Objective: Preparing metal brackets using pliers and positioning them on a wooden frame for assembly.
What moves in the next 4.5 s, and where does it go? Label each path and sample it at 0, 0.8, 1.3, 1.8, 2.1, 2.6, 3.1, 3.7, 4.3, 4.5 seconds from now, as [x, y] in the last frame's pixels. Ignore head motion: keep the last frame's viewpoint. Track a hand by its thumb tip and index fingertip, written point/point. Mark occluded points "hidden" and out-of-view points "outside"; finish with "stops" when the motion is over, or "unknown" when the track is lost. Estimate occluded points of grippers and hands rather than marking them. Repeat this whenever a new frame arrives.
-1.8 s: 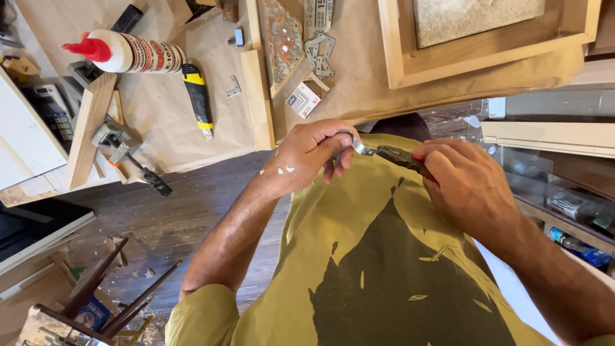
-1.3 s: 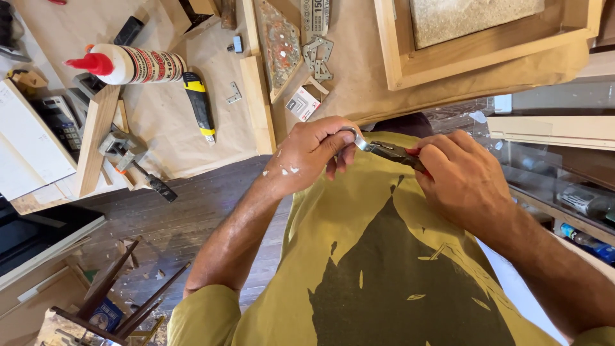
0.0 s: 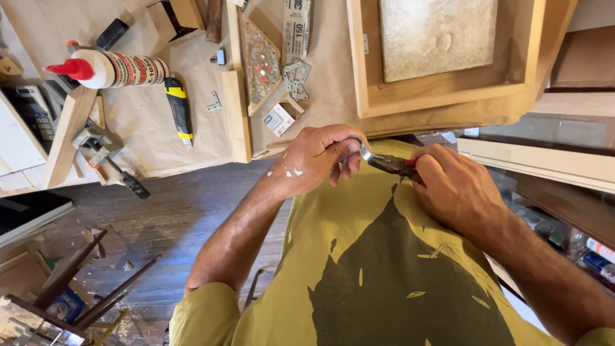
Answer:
red and black handled pliers: [406, 168] [435, 168] [429, 172] [414, 189] [410, 199] [415, 175] [407, 162] [406, 157] [411, 151] [421, 151]
shiny bent metal bracket: [364, 151] [396, 160] [386, 163] [370, 191] [366, 204] [371, 164] [362, 146] [366, 141] [367, 166] [358, 159]
left hand: [354, 143]/[366, 155] [394, 148]/[408, 157] [382, 143]/[395, 165] [414, 114]/[452, 146] [407, 131]/[442, 160] [346, 155]/[362, 144] [357, 142]/[363, 145] [355, 135]/[361, 136] [358, 156]/[361, 152] [357, 158]/[354, 164]
right hand: [415, 180]/[418, 163] [439, 177]/[450, 167] [428, 186]/[442, 172] [428, 191]/[420, 176] [427, 203]/[418, 190] [412, 187]/[424, 175] [401, 174]/[418, 161] [403, 166]/[416, 156] [412, 154]/[403, 117] [412, 161]/[408, 150]

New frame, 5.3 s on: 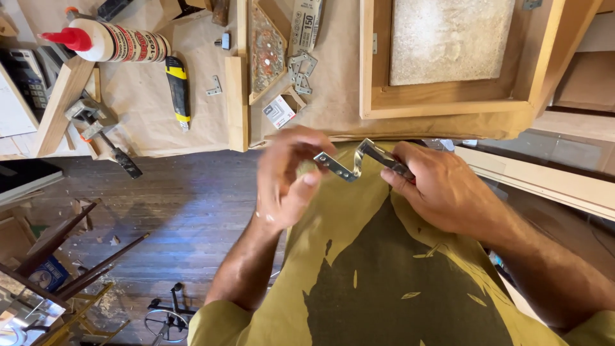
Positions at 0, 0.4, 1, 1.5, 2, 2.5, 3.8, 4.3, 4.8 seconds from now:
red and black handled pliers: [397, 167] [390, 159] [390, 168] [386, 154] [391, 137] [423, 151] [378, 163] [352, 163] [317, 169]
shiny bent metal bracket: [354, 168] [350, 157] [355, 162] [363, 157] [368, 143] [418, 179] [357, 183] [331, 189] [299, 191]
left hand: [319, 176]/[321, 146] [362, 168]/[355, 194] [363, 175]/[354, 199] [369, 168]/[353, 190] [377, 163]/[366, 157] [411, 221]/[405, 147] [310, 206]/[380, 166] [307, 223]/[306, 187] [289, 213]/[290, 201]
right hand: [383, 173]/[398, 172] [379, 162]/[387, 157] [370, 167]/[385, 174] [374, 151]/[387, 155] [380, 133]/[387, 130] [394, 138]/[401, 145] [353, 127]/[360, 132] [334, 137]/[344, 148] [303, 143]/[318, 150]

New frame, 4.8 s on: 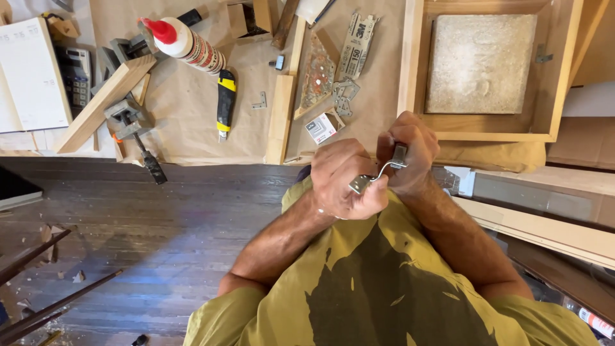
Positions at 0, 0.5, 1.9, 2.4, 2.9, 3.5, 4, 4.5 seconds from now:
red and black handled pliers: [400, 152] [402, 146] [378, 83] stops
shiny bent metal bracket: [380, 173] [383, 172] [428, 113] [439, 58] [437, 54] [442, 57] stops
left hand: [386, 183]/[375, 179] [389, 172]/[376, 171] [418, 121]/[418, 122] [419, 112]/[419, 86] [437, 112]/[422, 75] [433, 108]/[401, 90] [436, 105]/[406, 90] [436, 104]/[409, 88]
right hand: [383, 130]/[389, 143] [381, 122]/[388, 135] [441, 106]/[436, 102] [447, 50]/[445, 47] [460, 44]/[457, 42] [450, 55]/[455, 54] stops

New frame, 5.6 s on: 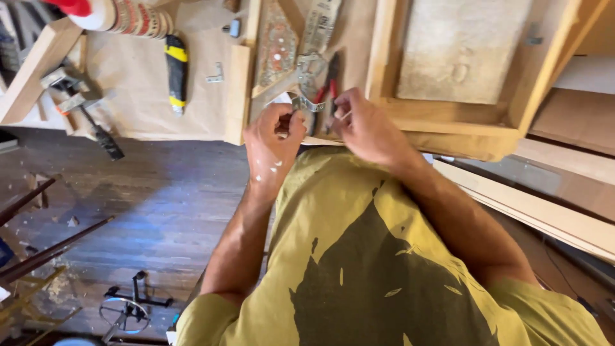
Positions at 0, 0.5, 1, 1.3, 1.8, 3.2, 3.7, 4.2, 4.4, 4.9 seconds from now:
red and black handled pliers: [330, 86] [329, 93] [313, 122] [315, 118] [321, 127] [321, 125] [332, 121] [332, 100] [352, 78] [352, 78]
shiny bent metal bracket: [307, 103] [265, 102] [283, 82] [293, 83] [303, 83] [308, 86] [317, 82] [341, 59] [371, 73] [406, 50]
left hand: [298, 114]/[296, 114] [261, 115]/[251, 113] [276, 96]/[266, 95] [284, 95]/[278, 92] [293, 86]/[295, 85] [296, 66]/[309, 91] [305, 82]/[311, 73] [333, 71]/[330, 49] [367, 83]/[366, 64] [376, 82]/[373, 72]
right hand: [331, 121]/[340, 103] [315, 114]/[333, 86] [299, 132]/[313, 148] [304, 130]/[310, 137] [311, 135]/[318, 129] [317, 135]/[319, 131] [322, 132]/[322, 129] [324, 118]/[337, 103] [365, 119]/[372, 100] [423, 45]/[417, 54]

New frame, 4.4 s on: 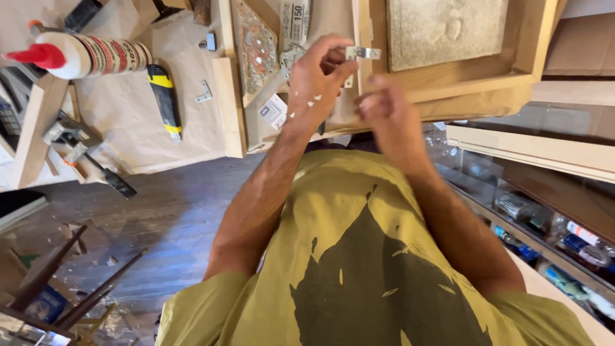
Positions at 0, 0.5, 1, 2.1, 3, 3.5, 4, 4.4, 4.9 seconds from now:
shiny bent metal bracket: [357, 55] [390, 21] [382, 24] [388, 14] outside hidden hidden hidden hidden
dull gray metal bracket: hidden hidden hidden hidden hidden hidden outside [382, 8] [386, 10]
left hand: [356, 66]/[350, 46] [366, 62]/[360, 53] [375, 72]/[373, 60] [390, 77]/[366, 60] [373, 97]/[362, 76] [371, 93]/[361, 69] [376, 81]/[369, 62] [375, 90]/[369, 71] [362, 58]/[368, 33]
right hand: [362, 104]/[366, 82] [406, 11]/[403, 22] [395, 5]/[403, 12] [402, 6]/[402, 14] outside unknown

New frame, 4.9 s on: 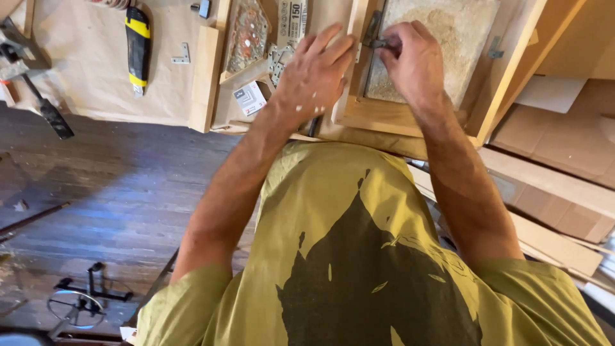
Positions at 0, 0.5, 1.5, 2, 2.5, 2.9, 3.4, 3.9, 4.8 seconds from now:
red and black handled pliers: [313, 123] [313, 123] [313, 123] [313, 123] [313, 123] [313, 123] [313, 123] [260, 61] [297, 238]
dull gray metal bracket: [376, 37] [383, 45] [380, 43] [378, 42] [379, 43] [359, 71] [274, 95] [257, 96] [293, 153]
left hand: [343, 73]/[354, 51] [361, 85]/[330, 55] [364, 76]/[345, 50] [363, 80]/[334, 46] [370, 39]/[359, 22] [356, 65]/[361, 59] [271, 89]/[264, 85] [256, 88]/[256, 80] [286, 137]/[290, 135]
right hand: [378, 50]/[385, 39] [384, 54]/[391, 37] [393, 35]/[399, 63] [387, 40]/[405, 60] [394, 41]/[399, 65] [400, 71]/[390, 74] [283, 131]/[308, 114] [296, 116]/[295, 103] [348, 168]/[346, 173]

